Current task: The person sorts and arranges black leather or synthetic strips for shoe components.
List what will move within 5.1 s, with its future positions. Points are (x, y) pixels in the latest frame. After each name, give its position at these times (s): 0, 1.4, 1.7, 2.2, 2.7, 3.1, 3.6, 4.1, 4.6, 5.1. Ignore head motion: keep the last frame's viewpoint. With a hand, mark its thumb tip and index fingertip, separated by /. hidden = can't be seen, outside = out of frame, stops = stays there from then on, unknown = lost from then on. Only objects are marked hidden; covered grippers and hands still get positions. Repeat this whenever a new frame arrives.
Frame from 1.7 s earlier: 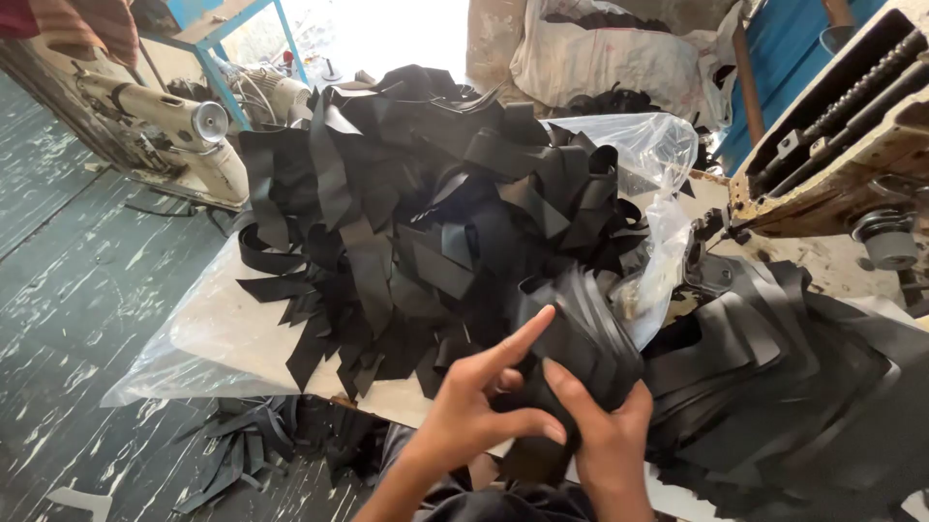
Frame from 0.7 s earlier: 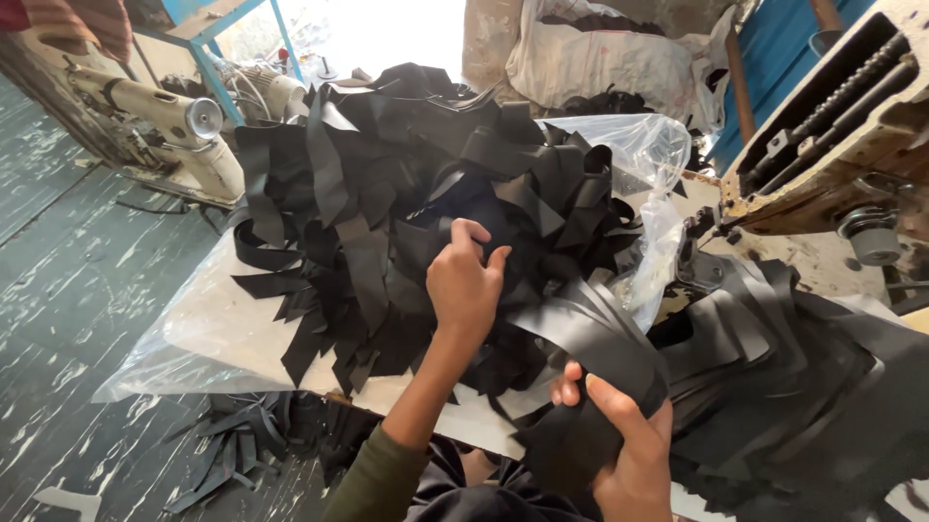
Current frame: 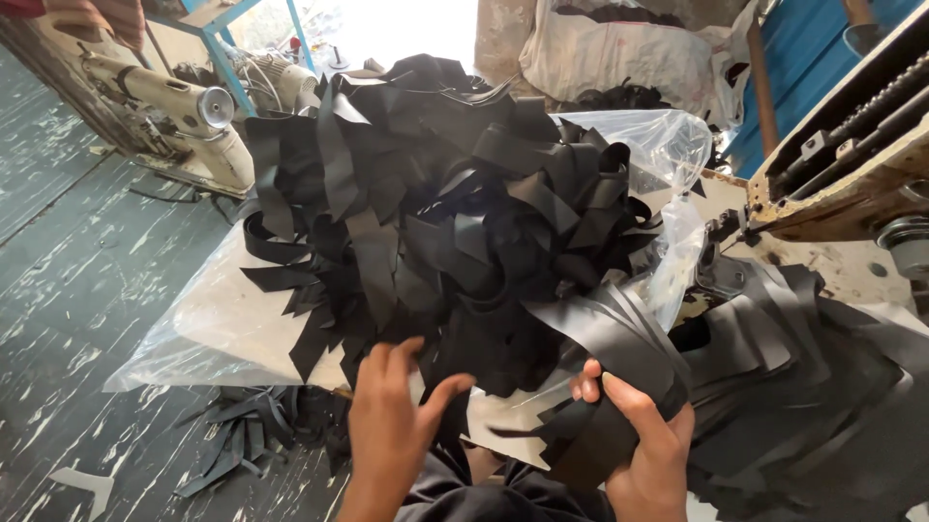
thick bundle of black strips: (617, 377) (624, 379) (616, 382) (607, 369) (647, 378) (636, 384) (634, 381) (635, 396) (617, 384) (641, 388)
black leather strip: hidden (538, 329) (538, 300) (578, 338) hidden hidden hidden hidden hidden hidden
black leather strip: hidden hidden hidden hidden hidden hidden hidden (532, 320) (553, 323) (611, 337)
left hand: (465, 376)/(416, 342) (516, 325)/(531, 285) (510, 315)/(531, 273) (551, 453)/(590, 336) (503, 357)/(492, 307) (473, 267)/(467, 270) (562, 410)/(565, 403) (520, 340)/(517, 318) (533, 382)/(552, 306) (505, 308)/(502, 244)
right hand: (616, 383)/(599, 364) (682, 374)/(617, 350) (621, 368)/(609, 344) (580, 377)/(593, 350) (667, 380)/(644, 368) (633, 365)/(631, 356) (630, 372)/(630, 358) (657, 381)/(631, 369) (615, 371)/(618, 352) (636, 388)/(655, 356)

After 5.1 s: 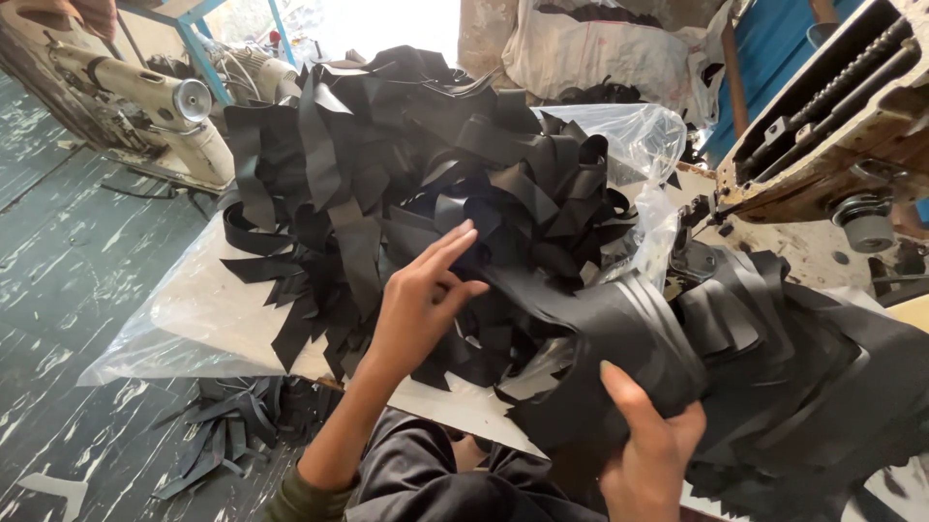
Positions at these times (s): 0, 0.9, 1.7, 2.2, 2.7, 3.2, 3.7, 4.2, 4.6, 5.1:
thick bundle of black strips: (617, 370) (587, 351) (589, 352) (594, 356) (588, 342) (908, 453) (830, 381) (780, 341) (752, 335) (752, 335)
black leather strip: hidden hidden (495, 328) (504, 285) (547, 318) hidden hidden hidden hidden hidden
left hand: (486, 297)/(482, 233) (495, 330)/(480, 328) (502, 339)/(487, 331) (483, 286)/(494, 265) (554, 404)/(555, 289) (484, 326)/(459, 271) (479, 336)/(468, 302) (471, 333)/(460, 307) (461, 241)/(439, 178) (473, 350)/(482, 319)
right hand: (612, 369)/(630, 339) (590, 389)/(600, 355) (598, 392)/(594, 356) (598, 360)/(614, 334) (567, 362)/(592, 333) outside/(918, 435) (810, 325)/(798, 318) (802, 321)/(890, 350) (673, 336)/(694, 326) (519, 331)/(477, 336)

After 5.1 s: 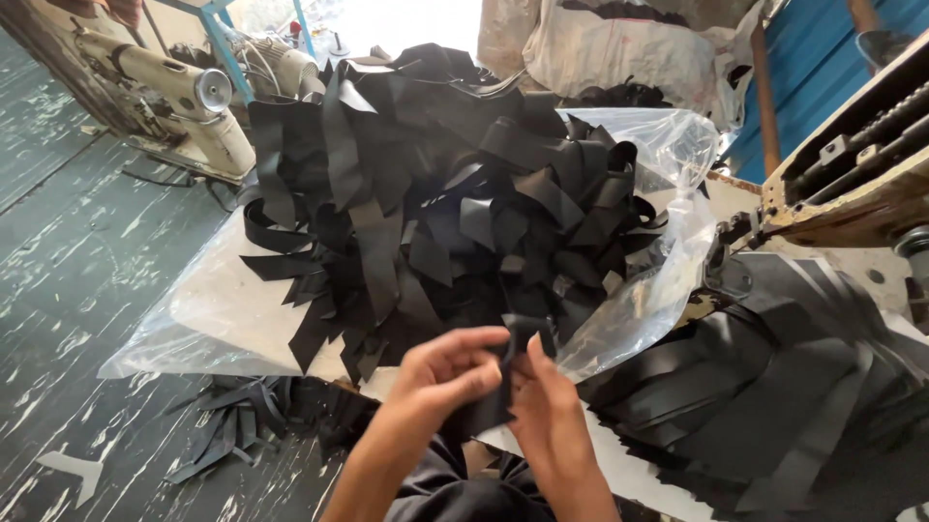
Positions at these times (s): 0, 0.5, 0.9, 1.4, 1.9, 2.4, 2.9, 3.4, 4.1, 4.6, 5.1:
bundle of folded black strips: (520, 362) (533, 369) (552, 377) (605, 379) (648, 345) (586, 403) (644, 388) (621, 374) (600, 392) (633, 381) (615, 395)
black leather strip: hidden hidden hidden (460, 324) (521, 376) (548, 367) hidden hidden hidden hidden hidden
left hand: (490, 371)/(500, 338) (525, 409)/(521, 358) (529, 436)/(522, 350) (460, 304)/(451, 295) (511, 357)/(540, 339) (541, 386)/(568, 348) (532, 294)/(508, 267) (536, 352)/(545, 351) (515, 321)/(509, 291) (515, 216)/(498, 188) (468, 329)/(474, 298)
right hand: (538, 352)/(493, 354) (534, 359)/(528, 352) (580, 361)/(536, 354) (607, 377)/(563, 365) (647, 330)/(605, 326) (557, 407)/(543, 408) (662, 377)/(650, 394) (593, 368)/(589, 348) (597, 369)/(573, 377) (642, 364)/(629, 366) (631, 364)/(615, 373)

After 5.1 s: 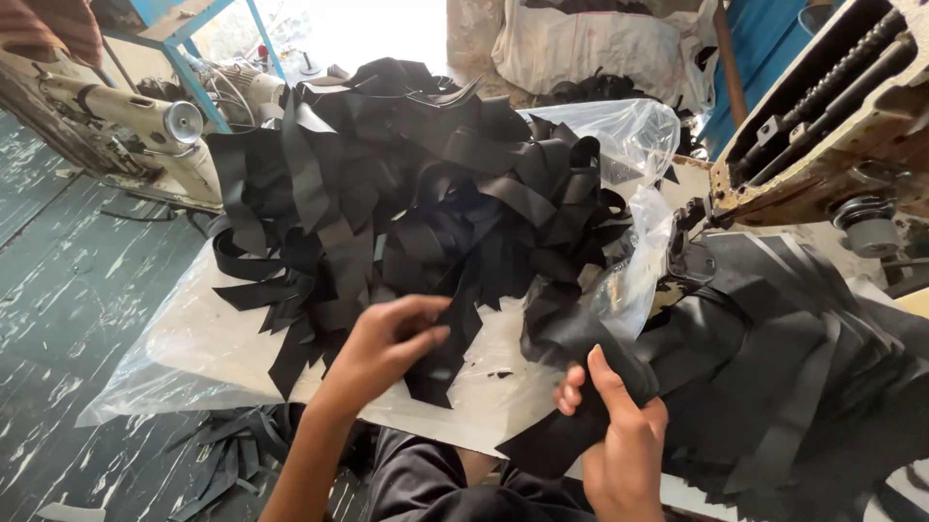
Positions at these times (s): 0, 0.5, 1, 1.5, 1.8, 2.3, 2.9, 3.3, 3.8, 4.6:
bundle of folded black strips: (588, 384) (577, 386) (574, 384) (549, 383) (543, 380) (571, 381) (586, 356) (559, 380) (580, 372) (553, 368)
black leather strip: (443, 341) (452, 328) (463, 316) (496, 314) (497, 310) hidden hidden hidden hidden hidden
left hand: (441, 336)/(445, 305) (439, 322)/(436, 313) (438, 363)/(459, 337) (517, 368)/(468, 270) (499, 350)/(468, 271) (485, 250)/(473, 241) (509, 397)/(509, 363) (432, 259)/(430, 253) (488, 344)/(480, 340) (503, 390)/(496, 381)
right hand: (600, 352)/(587, 362) (594, 353)/(569, 368) (585, 348)/(555, 360) (566, 408)/(540, 359) (543, 373)/(524, 347) (644, 350)/(565, 379) (578, 325)/(575, 323) (532, 366)/(526, 380) (631, 340)/(578, 353) (526, 354)/(526, 348)

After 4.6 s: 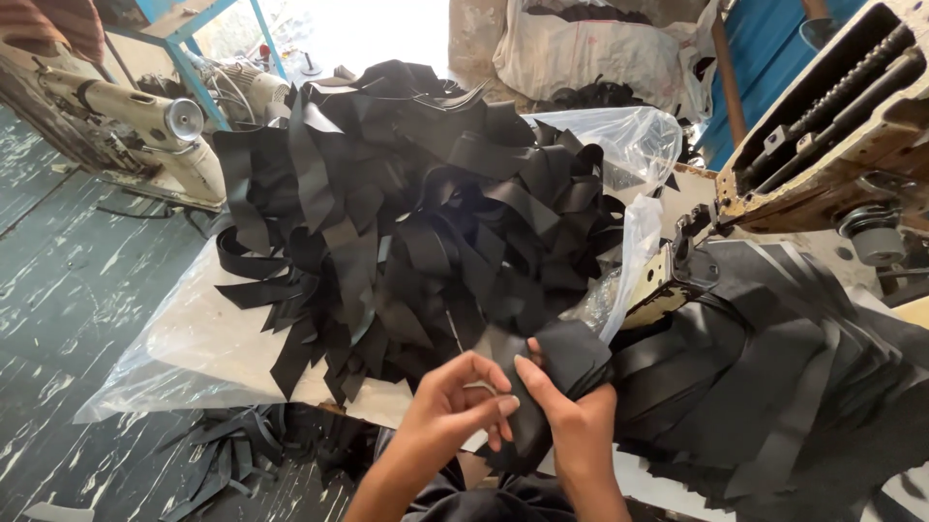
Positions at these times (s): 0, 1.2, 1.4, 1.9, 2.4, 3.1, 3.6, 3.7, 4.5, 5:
bundle of folded black strips: (559, 377) (617, 394) (621, 398) (580, 384) (572, 382) (595, 386) (566, 385) (572, 387) (544, 384) (586, 392)
black leather strip: hidden hidden hidden hidden hidden (357, 247) (388, 302) (393, 302) (512, 343) hidden
left hand: (509, 398)/(501, 388) (491, 331)/(495, 295) (525, 349)/(513, 326) (518, 365)/(524, 270) (455, 315)/(410, 225) (377, 278)/(352, 248) (422, 341)/(424, 317) (398, 331)/(398, 310) (509, 414)/(482, 301) (448, 351)/(427, 346)
right hand: (532, 362)/(531, 355) (670, 371)/(623, 389) (657, 368)/(624, 388) (595, 371)/(559, 365) (557, 376)/(534, 385) (603, 369)/(579, 372) (556, 362)/(543, 362) (563, 366)/(550, 364) (523, 380)/(519, 375) (633, 352)/(582, 377)

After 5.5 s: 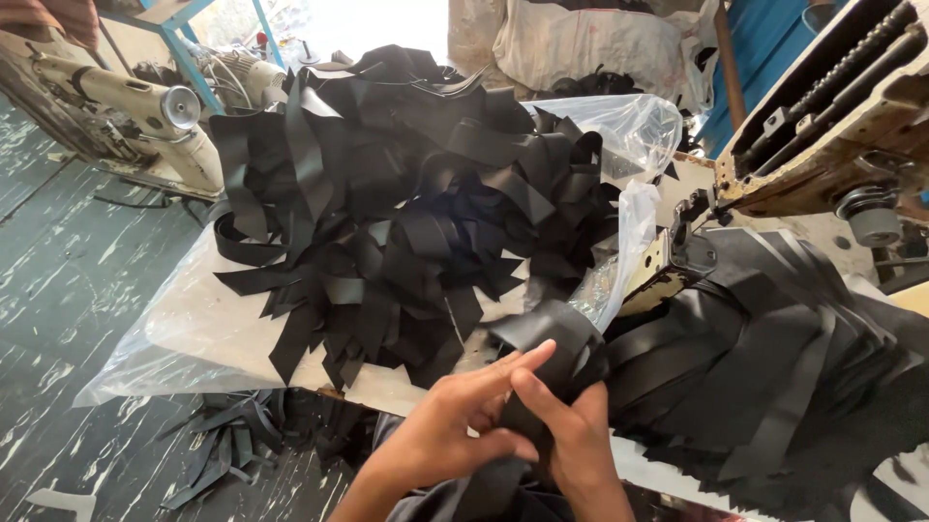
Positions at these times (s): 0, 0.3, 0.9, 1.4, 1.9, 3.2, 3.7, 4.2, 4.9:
bundle of folded black strips: (552, 370) (580, 372) (570, 368) (566, 382) (591, 375) (587, 385) (592, 372) (619, 405) (640, 389)
left hand: (527, 456)/(547, 340) (375, 287)/(360, 245) (434, 292)/(425, 281) (456, 308)/(459, 245) (430, 264)/(423, 257) (453, 244)/(454, 206) (483, 310)/(498, 234) (478, 309)/(474, 279) (475, 384)/(474, 317)
right hand: (536, 372)/(546, 342) (576, 352)/(563, 351) (549, 350)/(532, 360) (555, 353)/(534, 363) (654, 358)/(600, 339) (597, 350)/(578, 361) (563, 375)/(567, 343) (686, 377)/(615, 382) (648, 387)/(611, 367)

